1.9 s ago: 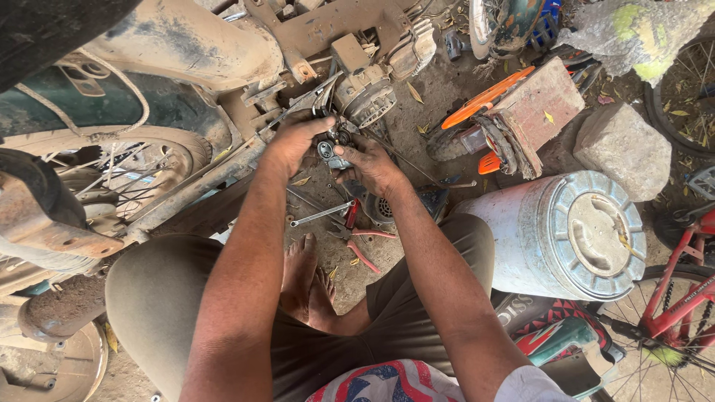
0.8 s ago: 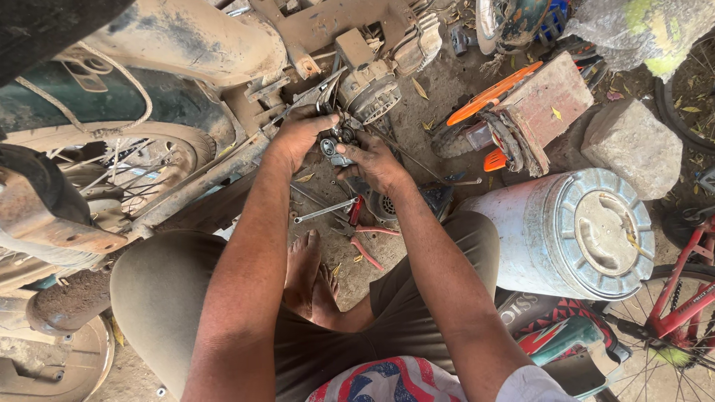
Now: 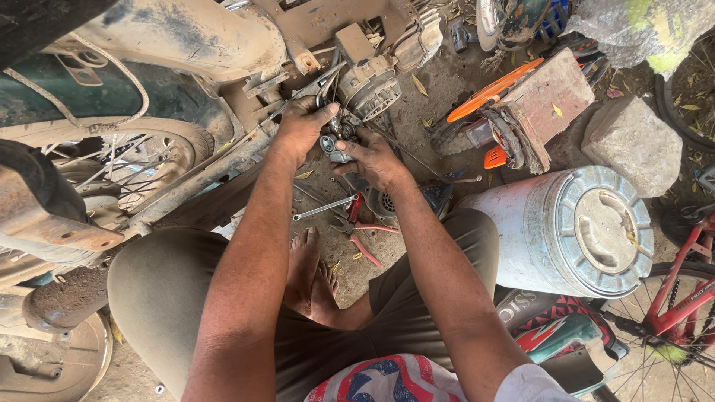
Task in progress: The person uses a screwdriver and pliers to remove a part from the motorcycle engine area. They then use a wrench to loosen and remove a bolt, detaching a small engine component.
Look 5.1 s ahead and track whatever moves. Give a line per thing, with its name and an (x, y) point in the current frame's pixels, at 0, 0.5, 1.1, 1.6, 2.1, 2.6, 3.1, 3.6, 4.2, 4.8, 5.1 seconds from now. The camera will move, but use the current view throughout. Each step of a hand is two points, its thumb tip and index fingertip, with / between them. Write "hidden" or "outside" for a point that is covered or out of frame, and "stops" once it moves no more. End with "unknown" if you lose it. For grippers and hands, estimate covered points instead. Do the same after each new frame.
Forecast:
left hand: (336, 106)/(334, 109) (339, 110)/(336, 111) (337, 93)/(333, 97) (334, 111)/(334, 97) (335, 102)/(333, 89) (340, 114)/(335, 113) (334, 97)/(332, 109) (333, 101)/(333, 110) (338, 96)/(329, 100) (314, 94)/(306, 101) (332, 137)/(309, 131)
right hand: (339, 141)/(337, 135) (343, 138)/(340, 133) (335, 150)/(335, 134) (336, 151)/(337, 139) (341, 148)/(338, 140) (339, 146)/(337, 143) (337, 145)/(330, 148) (324, 160)/(336, 145) (336, 161)/(348, 140) (341, 151)/(342, 144) (342, 151)/(339, 142)

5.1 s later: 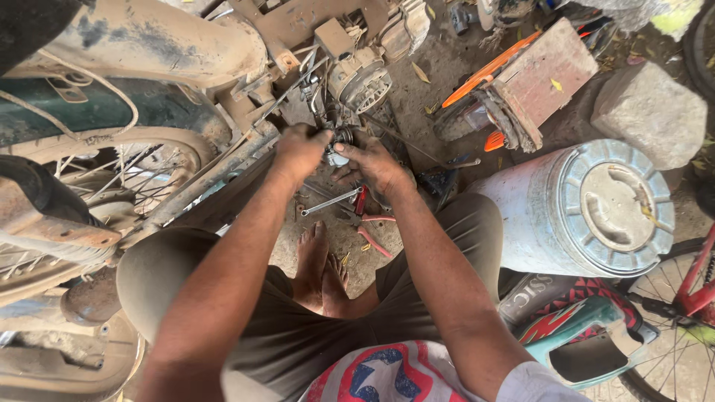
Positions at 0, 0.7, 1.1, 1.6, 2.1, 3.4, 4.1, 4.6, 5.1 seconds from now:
small metal carburetor: (337, 144) (336, 144) (342, 147) (337, 144) (341, 145) (299, 151) (303, 151) (308, 152) (297, 146)
red-handled pliers: (366, 224) (366, 224) (366, 224) (366, 224) (366, 224) (366, 224) (350, 227) (339, 228) (353, 213)
left hand: (329, 132)/(308, 128) (320, 122)/(326, 129) (328, 127)/(333, 135) (321, 123)/(321, 125) (323, 122)/(321, 122) (288, 125)/(298, 132) (281, 111)/(309, 137) (312, 128)/(304, 135) (293, 113)/(307, 131)
right hand: (338, 145)/(337, 137) (340, 149)/(339, 142) (349, 146)/(347, 141) (344, 151)/(342, 143) (349, 144)/(351, 138) (356, 238)/(363, 213) (360, 231)/(369, 214) (335, 238)/(345, 234) (357, 238)/(364, 232)

